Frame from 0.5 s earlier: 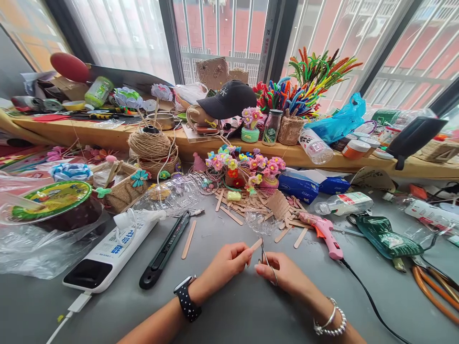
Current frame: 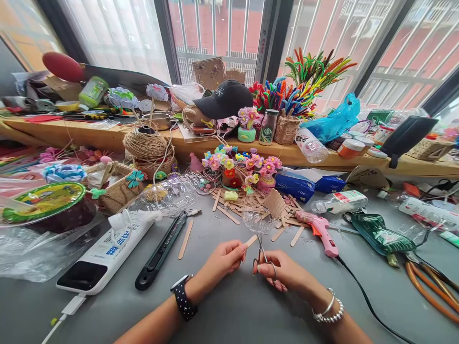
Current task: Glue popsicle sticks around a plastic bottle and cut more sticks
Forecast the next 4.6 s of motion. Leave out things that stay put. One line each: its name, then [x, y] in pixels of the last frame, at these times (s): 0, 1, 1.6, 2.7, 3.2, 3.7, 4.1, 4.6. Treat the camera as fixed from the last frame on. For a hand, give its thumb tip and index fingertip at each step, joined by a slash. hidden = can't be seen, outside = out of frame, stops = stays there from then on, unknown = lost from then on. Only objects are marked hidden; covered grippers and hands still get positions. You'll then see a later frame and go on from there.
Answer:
wooden popsicle stick: [250, 243] [247, 242] [249, 244] [248, 246] [234, 226] [233, 227] [240, 233] [245, 240]
left hand: [249, 244]/[244, 261] [247, 244]/[238, 260] [249, 246]/[241, 264] [249, 248]/[238, 264] [233, 231]/[235, 242] [235, 234]/[238, 224] [239, 237]/[244, 228] [245, 242]/[247, 244]
right hand: [257, 268]/[256, 274] [258, 271]/[270, 280] [257, 269]/[273, 279] [255, 268]/[270, 280] [261, 267]/[264, 279] [257, 267]/[263, 277] [257, 267]/[264, 276] [255, 273]/[271, 279]

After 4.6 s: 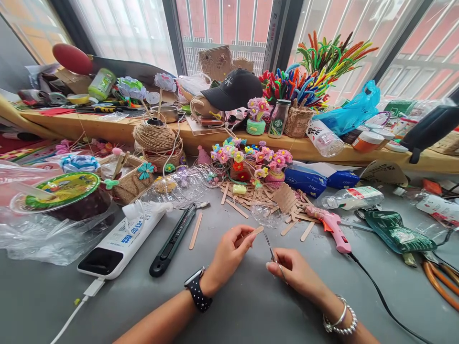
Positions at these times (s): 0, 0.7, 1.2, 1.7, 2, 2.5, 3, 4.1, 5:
wooden popsicle stick: [255, 233] [257, 239] [259, 242] [247, 234] [254, 238] [250, 235] [236, 213] [231, 233] [250, 240]
small silver scissors: [273, 256] [272, 257] [273, 257] [273, 252] [269, 254] [267, 249] [274, 240] [300, 245] [300, 245]
dark green utility knife: [174, 240] [174, 240] [174, 240] [174, 240] [174, 240] [174, 240] [174, 240] [246, 261] [268, 259]
left hand: [255, 235]/[256, 237] [260, 242]/[246, 261] [262, 245]/[243, 258] [270, 265]/[263, 246] [278, 291]/[268, 254] [266, 257]/[268, 248] [234, 222]/[231, 230] [245, 260]/[240, 256] [274, 265]/[261, 254]
right hand: [265, 265]/[281, 272] [267, 269]/[277, 277] [270, 271]/[277, 278] [266, 269]/[266, 271] [259, 265]/[271, 271] [264, 258]/[269, 264] [272, 251]/[273, 253] [275, 257]/[264, 251] [274, 254]/[262, 244]

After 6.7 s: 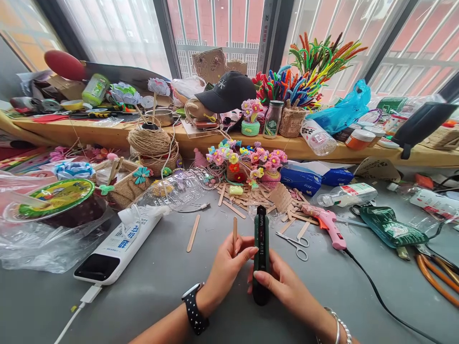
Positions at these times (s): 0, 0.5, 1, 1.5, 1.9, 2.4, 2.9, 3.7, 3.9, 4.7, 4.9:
wooden popsicle stick: [235, 235] [236, 236] [234, 231] [238, 233] [246, 241] stops
dark green utility knife: [261, 254] [264, 257] [262, 257] [271, 246] [272, 243] [271, 251] [265, 259] [265, 259] [264, 258] [267, 264] [264, 260]
left hand: [256, 246]/[249, 247] [259, 251]/[244, 252] [247, 237]/[245, 248] [237, 239]/[235, 249] [242, 245]/[238, 254] [241, 247]/[237, 255] stops
right hand: [258, 272]/[252, 255] [263, 259]/[256, 261] [262, 261]/[254, 262] [270, 252]/[267, 259] [272, 250]/[269, 253] [277, 264]/[273, 242] [275, 278]/[269, 248] [278, 283]/[271, 253] [277, 282]/[270, 253] [277, 287]/[271, 258] [276, 287]/[271, 258]

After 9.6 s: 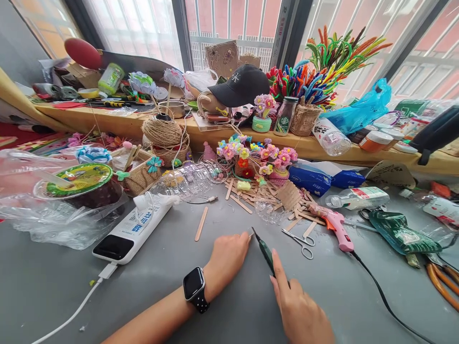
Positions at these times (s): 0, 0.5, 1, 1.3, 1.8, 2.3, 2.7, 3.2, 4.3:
wooden popsicle stick: [251, 236] [251, 237] [251, 238] [252, 238] [250, 235] [252, 235] [252, 236] [254, 238] [248, 225]
dark green utility knife: [268, 256] [269, 259] [270, 261] [271, 261] [267, 254] [271, 262] [277, 263] [280, 268] [292, 261]
left hand: [246, 240]/[243, 248] [248, 241]/[243, 248] [247, 241]/[243, 248] [247, 240]/[243, 247] [248, 240]/[243, 247] [248, 239]/[243, 247] [248, 239]/[242, 247] [249, 240]/[243, 248] [246, 229]/[243, 241]
right hand: [282, 282]/[275, 258] [282, 282]/[274, 256] [281, 281]/[274, 257] [281, 282]/[276, 257] [281, 280]/[277, 257] [280, 283]/[277, 260] [288, 287]/[283, 261] [293, 292]/[288, 263] [300, 282]/[295, 256]

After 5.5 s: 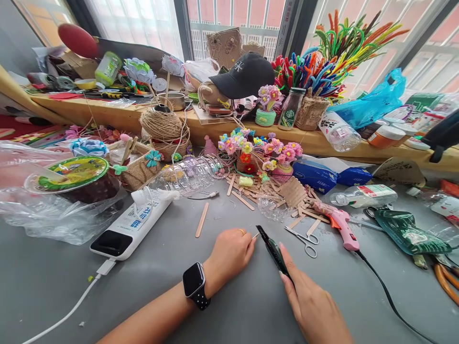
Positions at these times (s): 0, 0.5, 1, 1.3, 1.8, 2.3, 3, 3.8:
right hand: [288, 278]/[283, 247] [287, 277]/[279, 248] [287, 283]/[278, 252] [291, 285]/[278, 252] [285, 281]/[277, 252] [287, 283]/[280, 252] [289, 287]/[277, 256] [286, 283]/[274, 252]

